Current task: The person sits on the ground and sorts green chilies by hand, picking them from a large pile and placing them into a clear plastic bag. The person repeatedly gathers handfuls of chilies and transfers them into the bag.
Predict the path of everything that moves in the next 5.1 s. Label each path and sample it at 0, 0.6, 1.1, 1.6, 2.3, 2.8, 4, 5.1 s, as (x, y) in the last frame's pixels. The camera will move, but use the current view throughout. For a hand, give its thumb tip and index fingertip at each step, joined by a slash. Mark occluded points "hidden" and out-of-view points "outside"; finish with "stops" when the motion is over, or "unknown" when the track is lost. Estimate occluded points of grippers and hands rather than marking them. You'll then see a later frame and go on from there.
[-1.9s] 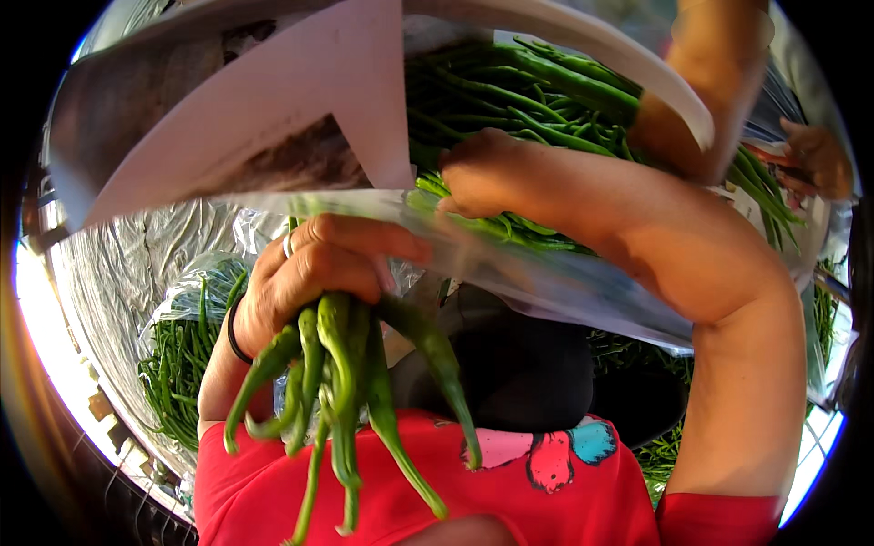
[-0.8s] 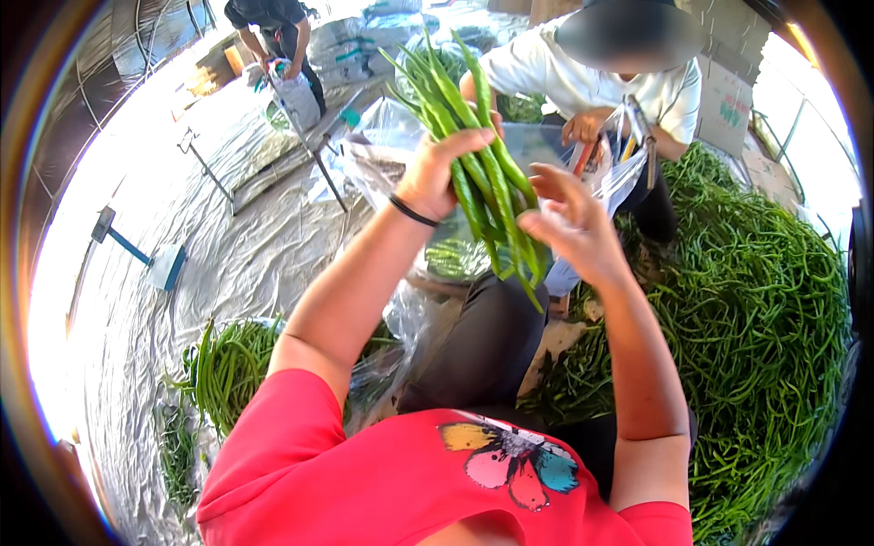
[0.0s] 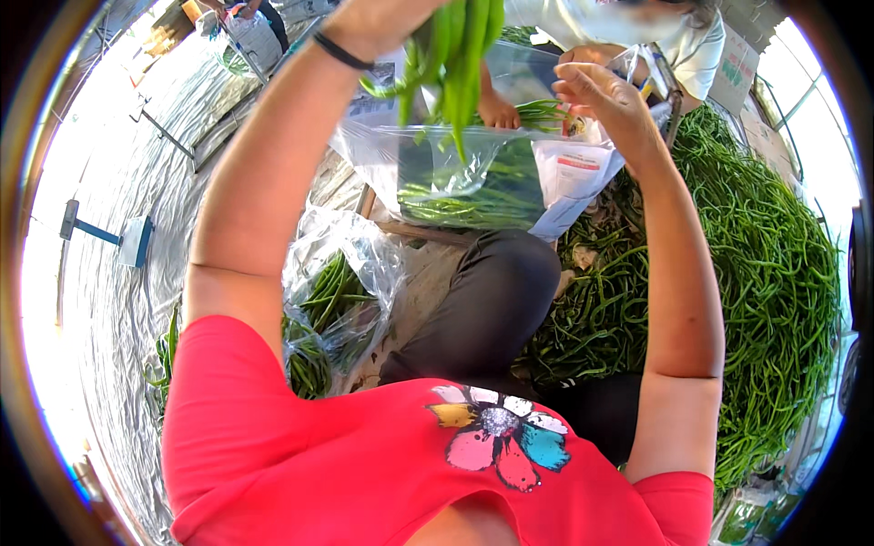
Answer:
bunch of green chilies: (451, 48) (519, 127) (531, 199) (538, 221) (519, 218) (509, 227) hidden hidden
left hand: outside (500, 136)/(520, 124) (522, 201)/(533, 188) (532, 229)/(544, 213) (525, 229)/(533, 206) (530, 228)/(534, 213) (441, 152)/(449, 148) (453, 206)/(462, 191)
right hand: (555, 79)/(548, 75) (538, 180)/(568, 179) (565, 202)/(562, 166) (577, 208)/(560, 172) (574, 204)/(557, 166) (565, 188)/(546, 148) (649, 388)/(651, 380) (646, 384)/(645, 382)

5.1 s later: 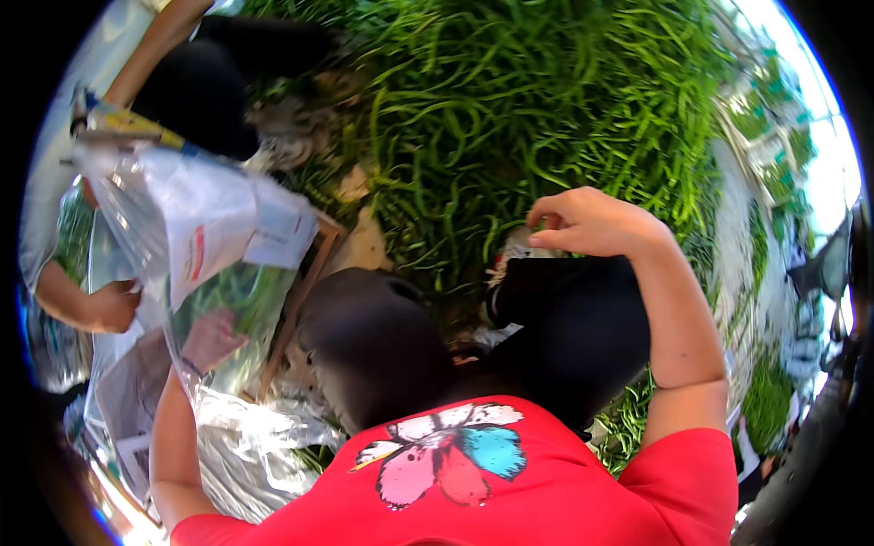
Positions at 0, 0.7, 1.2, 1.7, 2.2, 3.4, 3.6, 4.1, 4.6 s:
bunch of green chilies: hidden hidden hidden hidden hidden (633, 222) (607, 184) (594, 141) (620, 139)
right hand: (539, 241)/(539, 225) (554, 340)/(545, 302) (656, 272)/(640, 259) (685, 313)/(671, 307) (675, 280)/(657, 276) (634, 232)/(648, 219) (633, 202)/(643, 189) (645, 215)/(636, 204) (649, 199)/(651, 184)

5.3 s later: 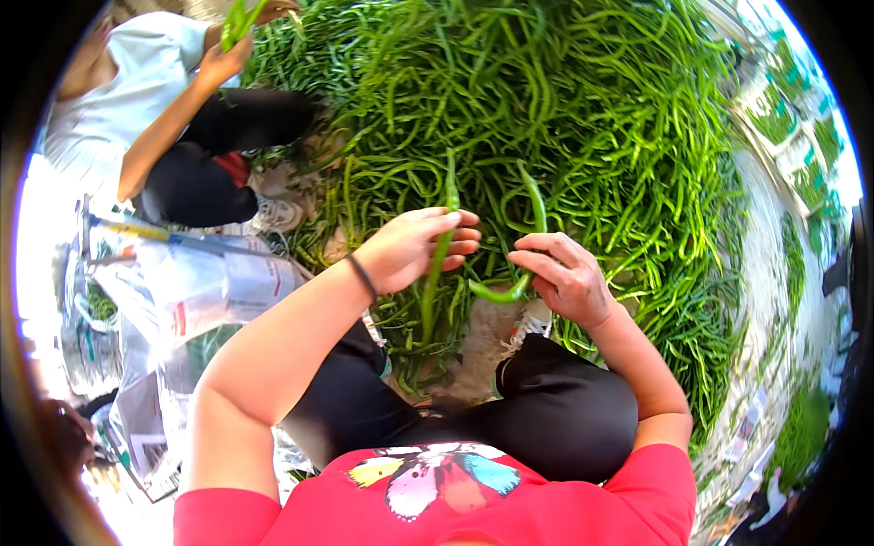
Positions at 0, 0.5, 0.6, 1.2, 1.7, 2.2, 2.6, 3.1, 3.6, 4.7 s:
bunch of green chilies: (441, 248) (428, 236) (419, 221) (425, 227) (431, 255) (415, 222) (421, 213) (432, 232) (444, 221) (422, 180)
left hand: (454, 213)/(471, 219) (428, 197)/(448, 190) (423, 187)/(442, 181) (438, 205)/(454, 203) (450, 217)/(457, 228) (427, 205)/(429, 209) (435, 203)/(437, 207) (451, 213)/(454, 218) (468, 232)/(469, 229) (430, 203)/(428, 194)
right hand: (540, 270)/(519, 255) (494, 252)/(490, 232) (556, 217)/(565, 197) (602, 231)/(613, 229) (510, 258)/(515, 250) (606, 207)/(617, 194) (599, 209)/(610, 208) (610, 229)/(610, 240) (609, 295)/(613, 295) (547, 97)/(551, 88)

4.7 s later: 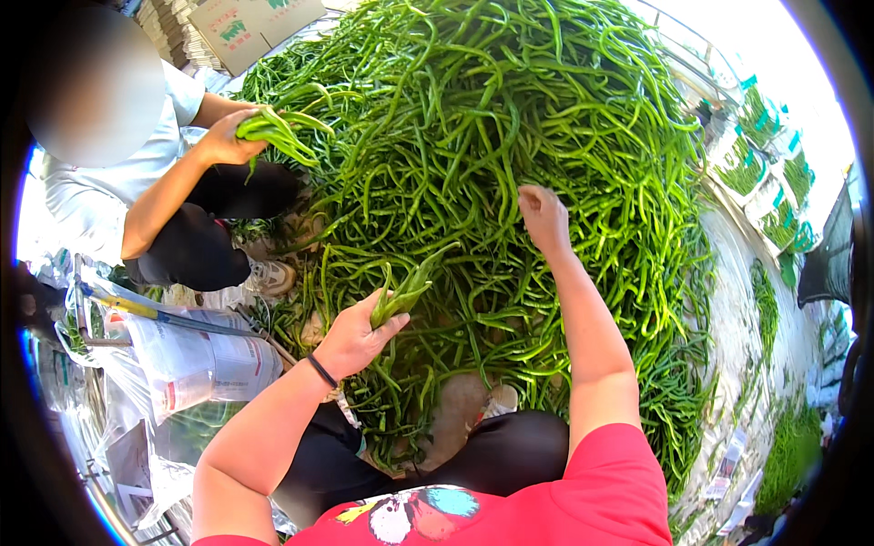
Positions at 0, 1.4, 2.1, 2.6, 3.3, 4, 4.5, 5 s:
bunch of green chilies: (399, 296) (398, 298) (381, 303) (391, 308) (343, 300) (312, 313) (337, 348) (348, 305)
few long green chilies: hidden hidden (518, 141) (554, 168) (580, 274) (392, 260) (391, 294) (398, 262)
left hand: (405, 319)/(404, 308) (412, 329)/(409, 307) (393, 330)/(389, 304) (401, 336)/(399, 309) (372, 314)/(366, 303) (294, 270)/(326, 267) (314, 300)/(355, 264) (369, 300)/(369, 269)
right hand: (520, 201)/(524, 191) (520, 199)/(522, 186) (503, 154)/(521, 155) (544, 195)/(551, 194) (603, 348)/(619, 323) (430, 364)/(438, 333) (417, 395)/(408, 378) (385, 352)/(393, 328)

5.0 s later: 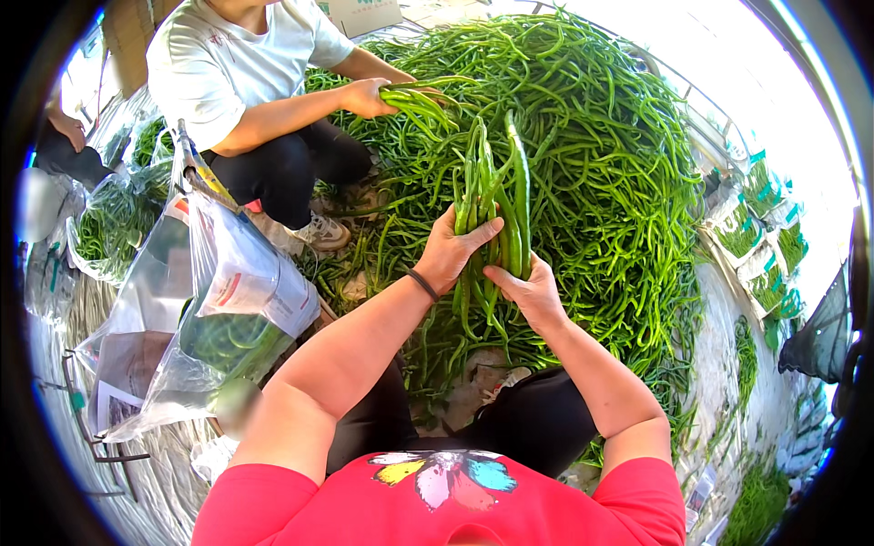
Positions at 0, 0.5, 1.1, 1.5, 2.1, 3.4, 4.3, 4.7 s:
bunch of green chilies: (474, 225) (466, 218) (451, 228) (493, 266) (471, 262) (420, 216) (404, 206) (407, 220)
few long green chilies: (516, 205) (507, 207) (547, 201) (518, 274) (496, 276) hidden hidden hidden
small handful of green chilies: hidden hidden hidden hidden hidden hidden (614, 208) (520, 274)
left hand: (496, 222)/(495, 205) (488, 210)/(490, 198) (467, 208)/(467, 190) (510, 256)/(513, 238) (483, 225)/(497, 217) (438, 214)/(433, 199) (422, 205)/(415, 189) (425, 214)/(417, 196)
right hand: (490, 266)/(496, 253) (493, 266)/(496, 249) (552, 262)/(563, 245) (523, 239)/(520, 223) (506, 192)/(492, 200) (556, 199)/(548, 204) (671, 183)/(660, 176) (535, 251)/(525, 256)

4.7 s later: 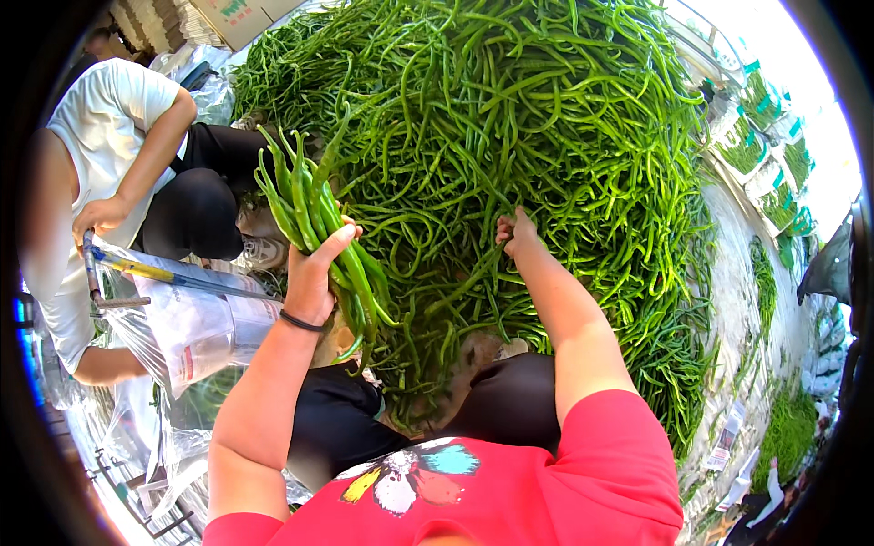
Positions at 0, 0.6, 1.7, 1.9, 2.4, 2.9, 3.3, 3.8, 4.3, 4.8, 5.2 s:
bunch of green chilies: (328, 243) (328, 237) (337, 241) (338, 237) (313, 242) (318, 242) (334, 234) (339, 237) stops
small handful of green chilies: (503, 239) (543, 227) (546, 210) (533, 173) (574, 167) (519, 251) (524, 223) (476, 222) (502, 225) (574, 221) (534, 222)
left hand: (344, 232)/(336, 206) (353, 229)/(345, 205) (362, 230)/(361, 221) (362, 230)/(356, 213) (337, 228)/(328, 207) (340, 229)/(332, 207) (357, 229)/(348, 207) (363, 230)/(354, 207) (370, 229)/(362, 206) stops
right hand: (516, 208)/(505, 217) (574, 194)/(568, 200) (540, 220)/(553, 212) (517, 176)/(525, 175) (549, 165)/(555, 169) (517, 256)/(531, 246) (509, 233)/(527, 239) (477, 240)/(480, 224) (505, 239)/(508, 223) (563, 236)/(577, 227) (530, 235)/(544, 233)

